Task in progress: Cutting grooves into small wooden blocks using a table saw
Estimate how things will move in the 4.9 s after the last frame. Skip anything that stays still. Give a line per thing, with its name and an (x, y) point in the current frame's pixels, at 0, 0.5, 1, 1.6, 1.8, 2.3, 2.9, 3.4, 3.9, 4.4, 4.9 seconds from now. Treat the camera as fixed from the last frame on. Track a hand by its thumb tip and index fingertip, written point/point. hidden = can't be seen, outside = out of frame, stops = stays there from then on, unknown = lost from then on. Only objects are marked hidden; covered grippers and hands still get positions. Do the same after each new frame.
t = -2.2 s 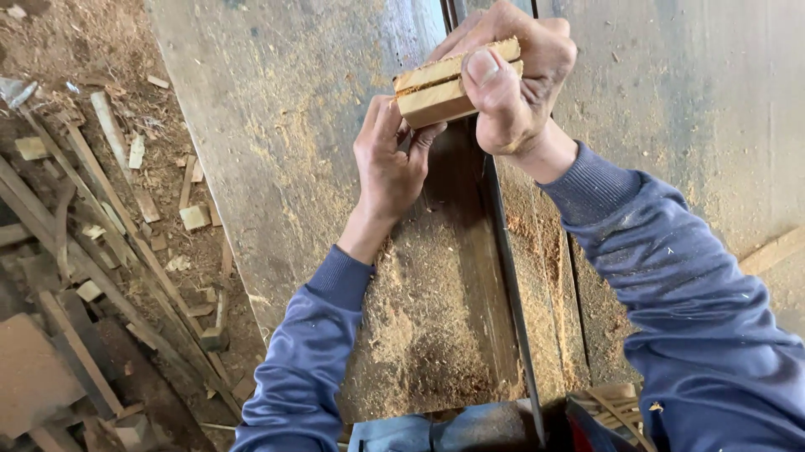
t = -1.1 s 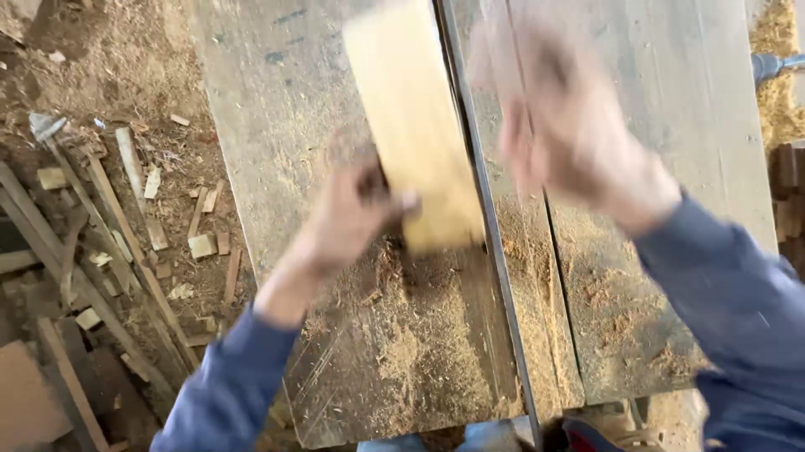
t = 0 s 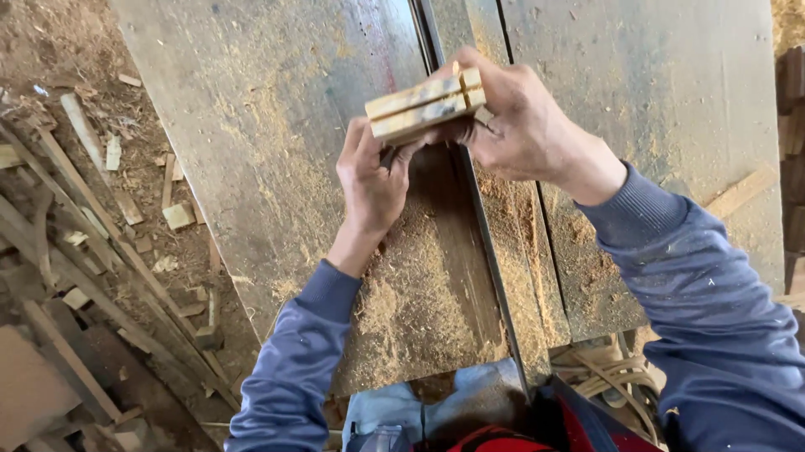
grooved wooden block with dark-stained end: (425, 107) (410, 66) (398, 27) outside outside outside (438, 120) (427, 95) (419, 61) (409, 39) outside
left hand: (419, 139)/(397, 116) (408, 105)/(388, 82) (398, 77)/(376, 55) (384, 8)/outside outside (360, 68)/(342, 60) (415, 148)/(401, 143) (409, 121)/(396, 106) (404, 98)/(391, 76) (399, 81)/(385, 58) (386, 25)/outside
right hand: (445, 121)/(434, 96) (432, 76)/(428, 63) (436, 31)/(418, 9) outside outside (347, 27)/outside (421, 117)/(399, 116) (425, 51)/(416, 79) (412, 7)/(407, 38) outside/(404, 16) outside

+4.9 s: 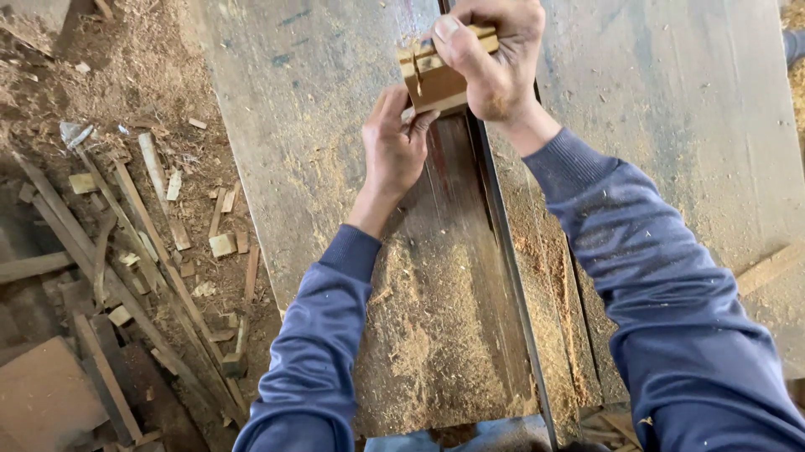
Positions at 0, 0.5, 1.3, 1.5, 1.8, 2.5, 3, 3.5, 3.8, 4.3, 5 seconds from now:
grooved wooden block with dark-stained end: (443, 73) (411, 113) (480, 213) (479, 206) (469, 167) (457, 127) (449, 100) (429, 13) outside outside outside
left hand: (432, 106)/(422, 87) (421, 182)/(419, 170) (459, 231)/(444, 220) (456, 224)/(443, 210) (455, 194)/(436, 185) (445, 157)/(429, 142) (441, 135)/(424, 118) (423, 68)/(405, 53) (393, 82)/(366, 38) outside outside

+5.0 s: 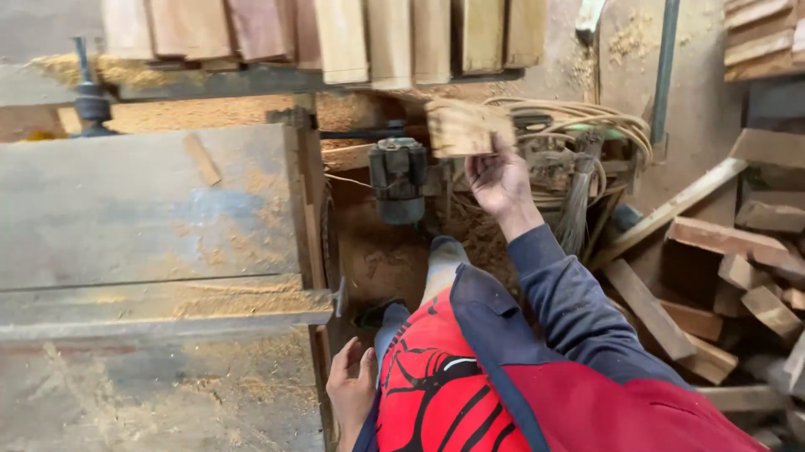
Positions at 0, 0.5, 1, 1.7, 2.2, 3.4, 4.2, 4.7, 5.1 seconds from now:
grooved wooden block with dark-stained end: (469, 128) (538, 2) (532, 17) stops
pale yellow grooved wooden block: (483, 34) (483, 34) (483, 34) (483, 34) (483, 34) (421, 49) (366, 373) (333, 424) outside
left hand: (367, 354)/(356, 342) (368, 378)/(360, 374) (380, 362)/(372, 361) (465, 214)/(444, 188) (494, 70)/(464, 27) (418, 231)/(405, 223) outside/(297, 421) outside outside
right hand: (496, 138)/(491, 138) (555, 25)/outside (523, 14)/outside (501, 25)/(555, 7) (501, 23)/(554, 3) (433, 100)/(427, 71) (427, 420)/(365, 378) (391, 438)/(344, 437) outside

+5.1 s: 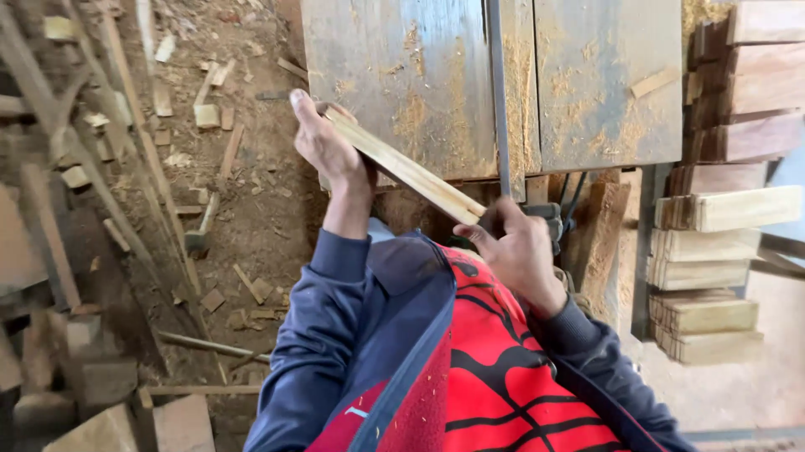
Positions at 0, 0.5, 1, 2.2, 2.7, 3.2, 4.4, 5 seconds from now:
pale yellow grooved wooden block: (402, 167) (392, 157) (334, 110) (436, 107) outside outside outside outside
left hand: (293, 93)/(340, 115) (288, 56)/(303, 27) (332, 182)/(360, 111) (341, 78)/(378, 97) (472, 13)/outside outside outside outside
right hand: (465, 225)/(489, 234) (402, 181)/(394, 194) (355, 137)/(360, 168) (471, 102)/(478, 78) outside outside outside outside

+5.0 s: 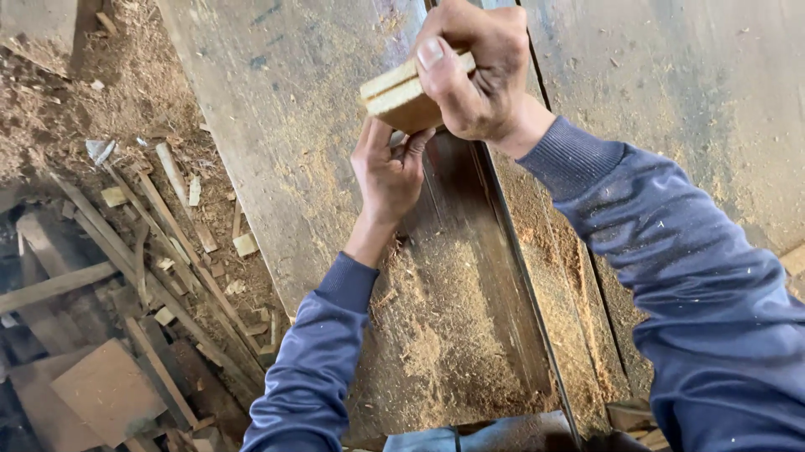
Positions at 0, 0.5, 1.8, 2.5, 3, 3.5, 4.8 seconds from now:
pale yellow grooved wooden block: (413, 94) outside (469, 179) (440, 128) (428, 91) (414, 53) (468, 208)
left hand: (426, 125)/(407, 106) (395, 39)/(375, 6) (454, 202)/(440, 186) (441, 158)/(424, 136) (431, 127)/(408, 98) (419, 96)/(399, 79) (456, 221)/(438, 201)
right hand: (429, 39)/(430, 71) outside (480, 201)/(485, 187) (456, 152)/(467, 129) (452, 109)/(450, 84) (458, 50)/(435, 33) (454, 239)/(447, 210)

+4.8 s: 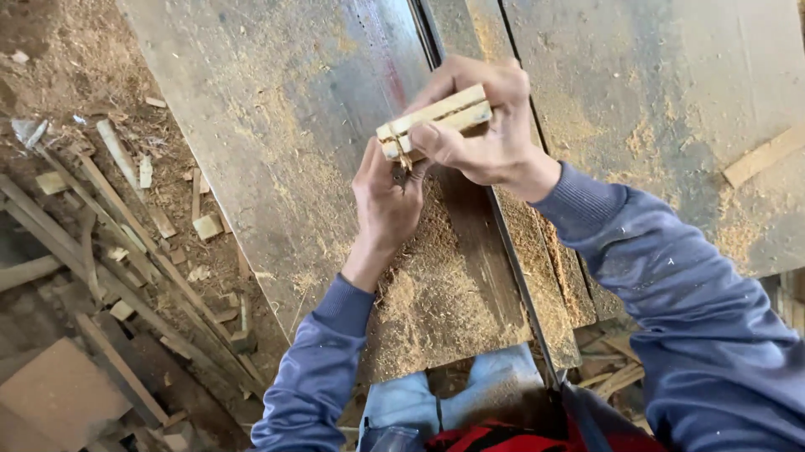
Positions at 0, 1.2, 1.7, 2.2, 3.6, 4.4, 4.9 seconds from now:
pale yellow grooved wooden block: (434, 123) (403, 19) outside outside (436, 101) (396, 26) outside
left hand: (422, 153)/(403, 130) (399, 74)/(377, 57) (379, 22)/(360, 3) outside (403, 139)/(399, 119) (404, 79)/(376, 51) (389, 45)/(365, 16)
right hand: (419, 128)/(411, 109) outside/(409, 16) outside outside (448, 79)/(426, 92) outside/(399, 9) outside

